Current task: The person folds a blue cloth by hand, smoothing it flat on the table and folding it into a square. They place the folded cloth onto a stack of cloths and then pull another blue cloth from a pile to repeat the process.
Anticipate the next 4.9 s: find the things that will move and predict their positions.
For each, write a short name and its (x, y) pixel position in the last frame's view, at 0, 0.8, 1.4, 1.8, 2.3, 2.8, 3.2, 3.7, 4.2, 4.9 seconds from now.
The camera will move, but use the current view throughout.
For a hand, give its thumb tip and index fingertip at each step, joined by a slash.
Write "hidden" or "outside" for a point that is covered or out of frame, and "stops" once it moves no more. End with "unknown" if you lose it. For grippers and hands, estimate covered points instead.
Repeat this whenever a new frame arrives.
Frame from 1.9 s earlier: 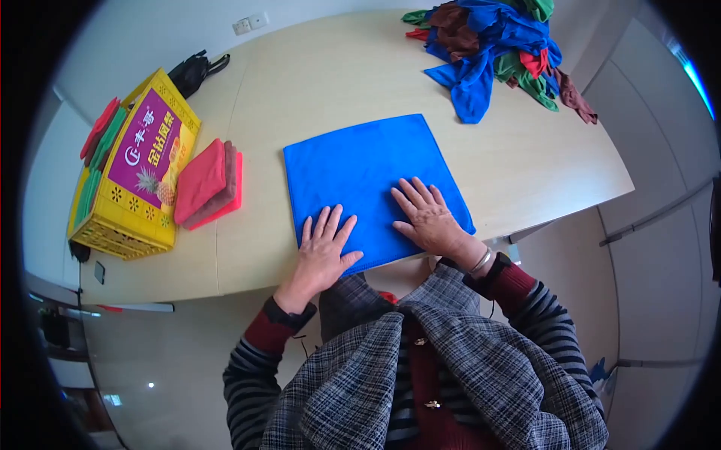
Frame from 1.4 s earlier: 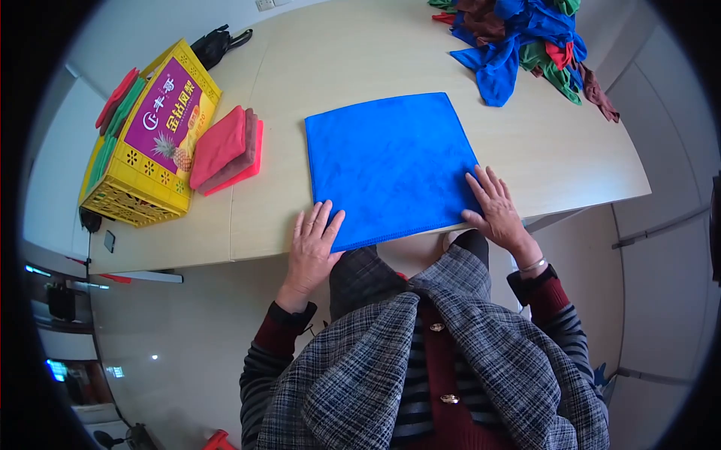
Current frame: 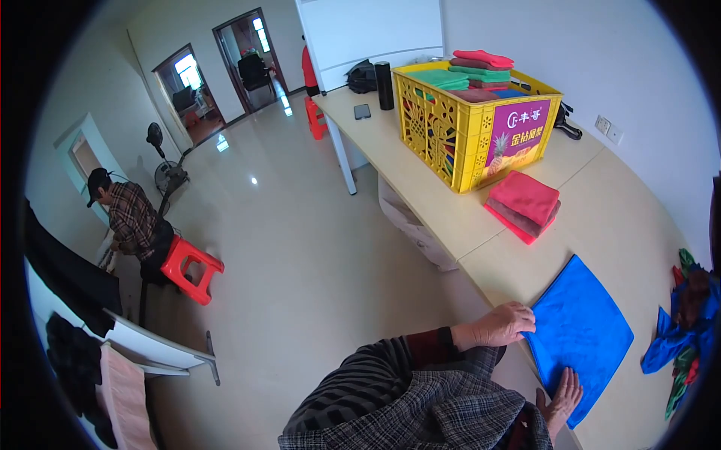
blue cloth: (579, 335) (572, 350) (577, 335) (578, 332) (585, 333) (579, 342) (579, 344) (582, 349) (583, 351) (577, 360)
left hand: (520, 341)/(531, 331) (523, 335)/(532, 332) (573, 277)/(565, 275) (570, 273)/(562, 270) (556, 291)/(558, 273) (549, 300)/(558, 280) (548, 302)/(557, 282) (540, 313)/(547, 287) (538, 313)/(549, 291) (525, 314)/(537, 293)
right hand: (551, 395)/(571, 370) (579, 421)/(586, 412) (620, 357)/(617, 358) (622, 356)/(620, 361) (614, 374)/(609, 379) (604, 390)/(609, 391) (601, 395)/(608, 395) (603, 406)/(607, 393) (592, 408)/(595, 393) (588, 418)/(589, 409)

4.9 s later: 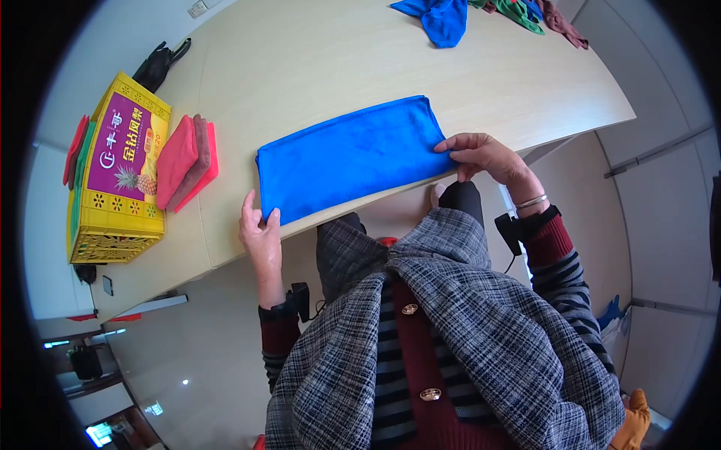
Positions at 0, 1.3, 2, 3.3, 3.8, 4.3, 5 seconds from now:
left hand: (273, 213)/(252, 192) (312, 219)/(290, 193) (294, 169)/(274, 149) (337, 170)/(327, 142) (318, 169)/(302, 143) (331, 163)/(313, 134) (292, 171)/(271, 150)
right hand: (452, 153)/(438, 149) (394, 140)/(403, 109) (383, 139)/(385, 109) (365, 157)/(360, 122) (363, 146)/(360, 118) (391, 135)/(393, 103) (414, 122)/(419, 96)

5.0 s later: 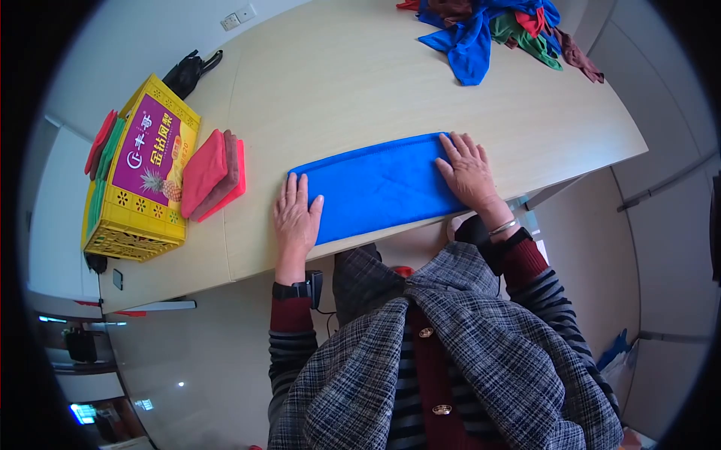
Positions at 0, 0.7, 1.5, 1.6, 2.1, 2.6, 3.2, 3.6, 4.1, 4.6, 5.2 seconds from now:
blue cloth: (379, 186) (374, 190) (374, 187) (384, 180) (415, 170) (410, 173) stops
left hand: (320, 197)/(301, 175) (305, 199)/(297, 194) (312, 173)/(314, 157) (337, 156)/(337, 143) (430, 144)/(422, 145) (444, 149)/(432, 160) (408, 193)/(395, 154) (414, 208)/(393, 158) (413, 211)/(387, 164) (401, 180)/(381, 148) (410, 211)/(396, 165)
right hand: (438, 160)/(443, 134) (372, 193)/(376, 161) (359, 187)/(363, 156) (361, 187)/(363, 157) (397, 252)/(398, 227) (406, 255)/(405, 231) (416, 255)/(404, 230) (402, 183)/(403, 157) (427, 146)/(437, 128) (408, 172)/(408, 146) (412, 175)/(412, 149)

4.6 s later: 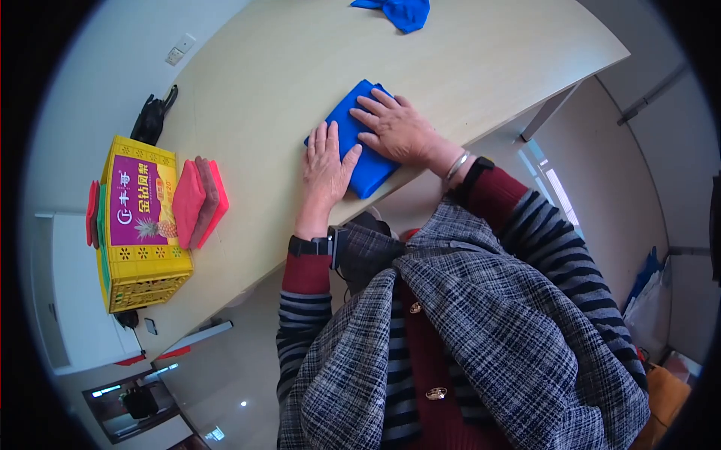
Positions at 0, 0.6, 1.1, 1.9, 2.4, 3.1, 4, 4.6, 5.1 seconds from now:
left hand: (358, 147)/(332, 122) (378, 175)/(348, 134) (363, 158)/(335, 126) (374, 156)/(344, 121) (387, 154)/(349, 117) unknown
right hand: (362, 136)/(357, 110) (366, 139)/(359, 113) (355, 142)/(352, 119) (359, 133)/(354, 115) (361, 115)/(353, 99) unknown

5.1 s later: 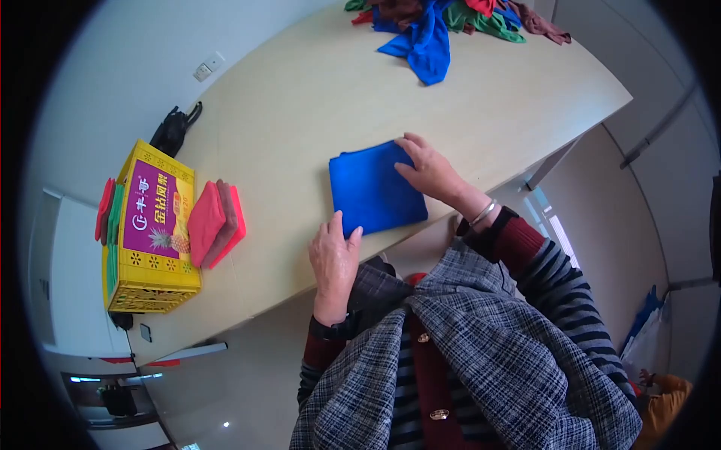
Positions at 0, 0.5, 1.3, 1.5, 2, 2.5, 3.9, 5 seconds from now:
blue cloth: (377, 188) (378, 185) (378, 185) (378, 185) (378, 185) (378, 185) (378, 185) (277, 283)
left hand: (354, 227)/(336, 212) (380, 181)/(363, 159) (376, 182)/(359, 161) (370, 187)/(353, 166) (371, 196)/(356, 174) (361, 193)/(350, 171) (371, 194)/(354, 172) (240, 303)/(242, 286)
right hand: (398, 165)/(398, 140) (376, 185)/(376, 156) (418, 161)/(423, 139) (391, 184)/(389, 157) (414, 183)/(416, 154) (371, 180)/(368, 152) (372, 183)/(371, 155) (374, 210)/(367, 188)

